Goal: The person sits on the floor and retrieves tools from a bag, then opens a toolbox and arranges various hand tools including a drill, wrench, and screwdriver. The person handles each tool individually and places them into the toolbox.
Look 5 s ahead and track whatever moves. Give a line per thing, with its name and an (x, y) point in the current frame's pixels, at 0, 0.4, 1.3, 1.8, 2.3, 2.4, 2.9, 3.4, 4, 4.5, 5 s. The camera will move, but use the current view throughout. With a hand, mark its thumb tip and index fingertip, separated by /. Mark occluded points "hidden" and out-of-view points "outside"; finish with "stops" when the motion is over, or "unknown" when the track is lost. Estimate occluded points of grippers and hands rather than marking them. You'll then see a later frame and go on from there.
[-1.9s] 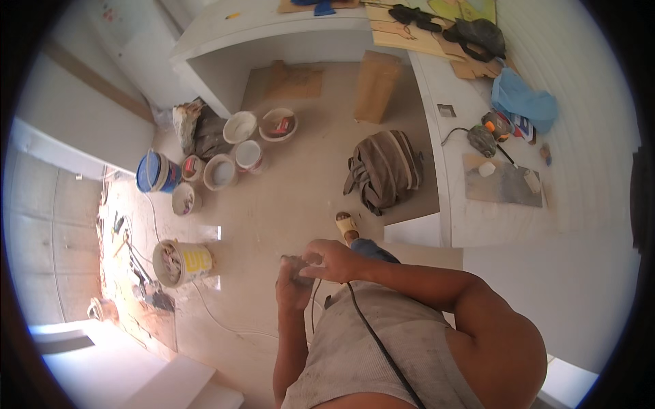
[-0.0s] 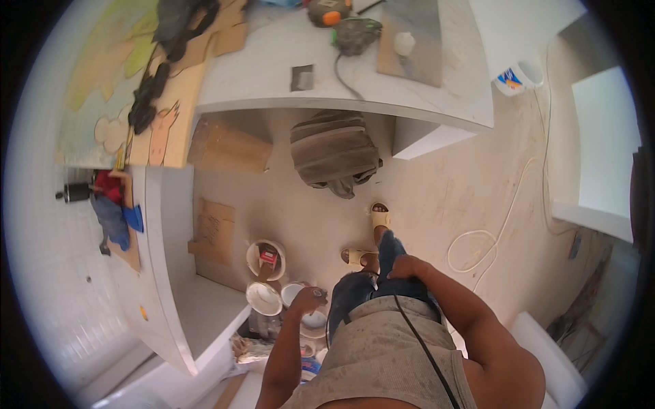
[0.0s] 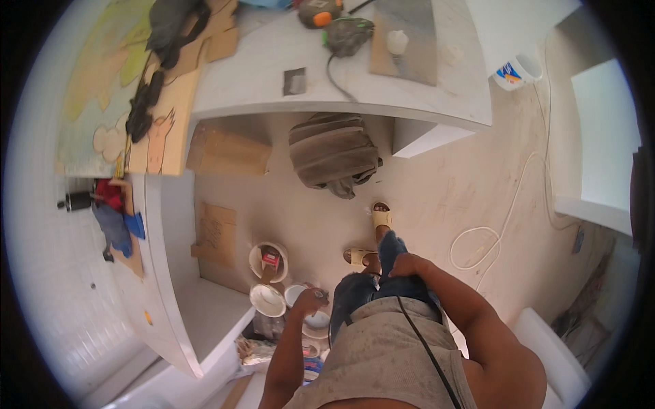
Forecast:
small metal valve fittings: (320, 294) (317, 306) (212, 154) (226, 60) (221, 42) (222, 44) (223, 37) (281, 104) (322, 154) (294, 153) (312, 149)
left hand: (325, 304)/(324, 298) (325, 312)/(322, 308) (221, 152)/(212, 143) (229, 62)/(219, 52) (226, 52)/(215, 40) (228, 51)/(216, 38) (231, 45)/(219, 33) (226, 69)/(213, 63) (328, 157)/(317, 150) (304, 155)/(296, 148) (320, 154)/(308, 147)
right hand: (389, 278)/(398, 273) (385, 285)/(390, 279) (377, 174)/(380, 173) (368, 140)/(374, 141) (369, 135)/(372, 136) (368, 138)/(373, 139) (305, 156)/(307, 154) (323, 162)/(327, 156) (332, 171)/(333, 168) (329, 167)/(331, 162) (329, 166)/(329, 159)

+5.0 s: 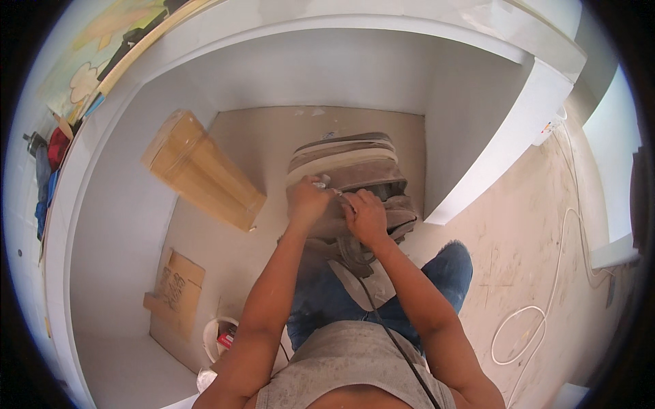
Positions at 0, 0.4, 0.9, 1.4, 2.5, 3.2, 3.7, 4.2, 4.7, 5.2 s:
brown backpack: (349, 192) (347, 194) (344, 195) (340, 210) (336, 206) (339, 203) (346, 204) stops
gray toolbox with green handle: hidden hidden (331, 216) (331, 216) (332, 218) (315, 215) (347, 218) (347, 226) (480, 256) (489, 298)
small metal valve fittings: (321, 183) (330, 182) hidden hidden (331, 261) (351, 267) (338, 272) (344, 279) (342, 285) (339, 283)
left hand: (332, 191)/(316, 181) (335, 191)/(323, 179) (284, 210)/(276, 202) (282, 224)/(275, 217) (338, 264)/(336, 252) (347, 269)/(347, 257) (338, 274)/(340, 260) (341, 279)/(343, 268) (341, 285)/(345, 271) (336, 284)/(341, 269)
right hand: (345, 207)/(346, 196) (346, 206)/(347, 197) (354, 227)/(354, 221) (358, 260)/(367, 264) (355, 211)/(359, 200) (336, 209)/(339, 199) (338, 228)/(340, 225) (349, 225)/(355, 216) (528, 265)/(535, 266) (503, 306)/(503, 311)

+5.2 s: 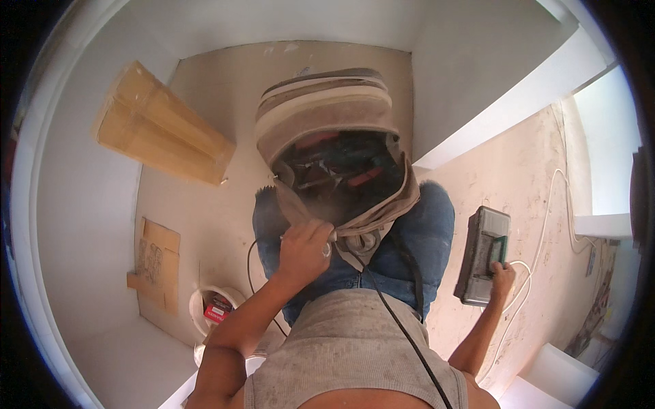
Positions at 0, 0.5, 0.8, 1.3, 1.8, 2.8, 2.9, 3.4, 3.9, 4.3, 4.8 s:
brown backpack: (334, 155) (338, 158) (338, 157) (337, 160) (336, 149) (339, 158) (336, 157) (329, 158) (334, 164) (334, 172) (335, 172)
gray toolbox with green handle: (483, 256) (462, 257) stops
teal corded drill: (358, 149) (358, 149) (358, 149) (358, 149) hidden hidden hidden hidden (383, 191) (443, 209) (500, 262)
small metal valve fittings: (329, 244) (327, 251) (326, 248) (328, 249) (328, 252) (332, 270) (331, 263) (329, 235) (329, 257) (333, 257) (332, 253)
left hand: (325, 245)/(330, 228) (324, 249)/(330, 235) (324, 249)/(328, 232) (328, 251)/(329, 231) (328, 252)/(330, 233) (333, 268)/(336, 250) (332, 263)/(334, 244) (330, 239)/(330, 218) (328, 257)/(331, 239) (330, 260)/(334, 243) (329, 254)/(333, 237)
right hand: (496, 264)/(496, 269) (459, 267)/(458, 274) (454, 269)/(454, 274) (431, 173)/(432, 167) (295, 155)/(295, 146) (281, 161)/(283, 150) (278, 160)/(281, 150) (274, 184)/(279, 179) (514, 146)/(489, 181) (597, 184)/(580, 227) unknown

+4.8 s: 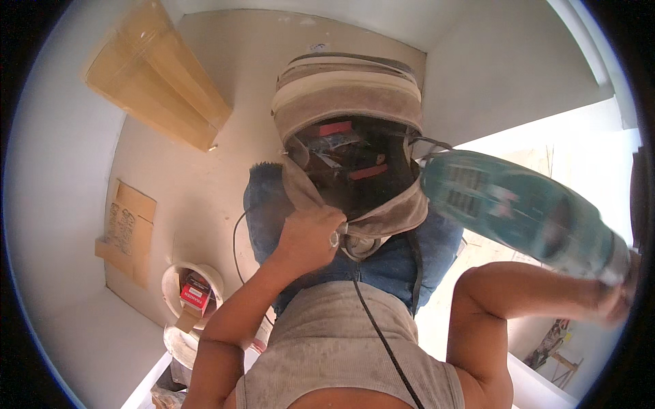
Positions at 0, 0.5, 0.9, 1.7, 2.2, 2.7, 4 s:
teal corded drill: (502, 260) (535, 311) (476, 286) (450, 226) (440, 228) (437, 248) hidden
small metal valve fittings: (337, 235) (323, 231) (311, 219) (311, 226) (313, 230) (320, 233) (327, 224)
left hand: (333, 236)/(339, 218) (328, 235)/(333, 216) (320, 226)/(324, 208) (319, 233)/(322, 216) (318, 230)/(322, 217) (323, 232)/(328, 216) (329, 225)/(333, 206)

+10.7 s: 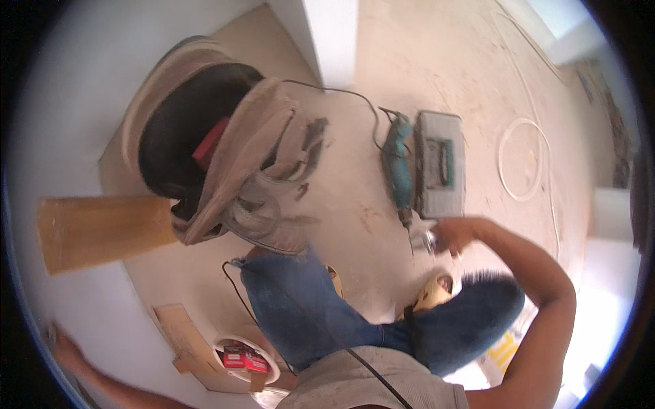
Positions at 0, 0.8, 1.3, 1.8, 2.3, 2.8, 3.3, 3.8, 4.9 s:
silver adjustable wrench: (430, 240) (464, 242) (463, 241) (456, 234) (457, 240) (456, 238) (455, 237) (463, 239) (490, 253)
small metal valve fittings: (51, 333) (430, 245) (425, 238) (426, 249) stops
left hand: (51, 318)/(42, 312) (419, 253)/(425, 244) (427, 259)/(433, 244) (272, 57)/(265, 74) (230, 110)/(220, 103) (264, 121)/(246, 120) (265, 132)/(252, 149) unknown
right hand: (437, 256)/(439, 250) (456, 247)/(456, 244) (461, 243)/(460, 240) (464, 242)/(462, 237) (463, 248)/(462, 242) (464, 246)/(462, 241) (461, 247)/(461, 238) (463, 244)/(465, 233) (424, 244)/(420, 214)

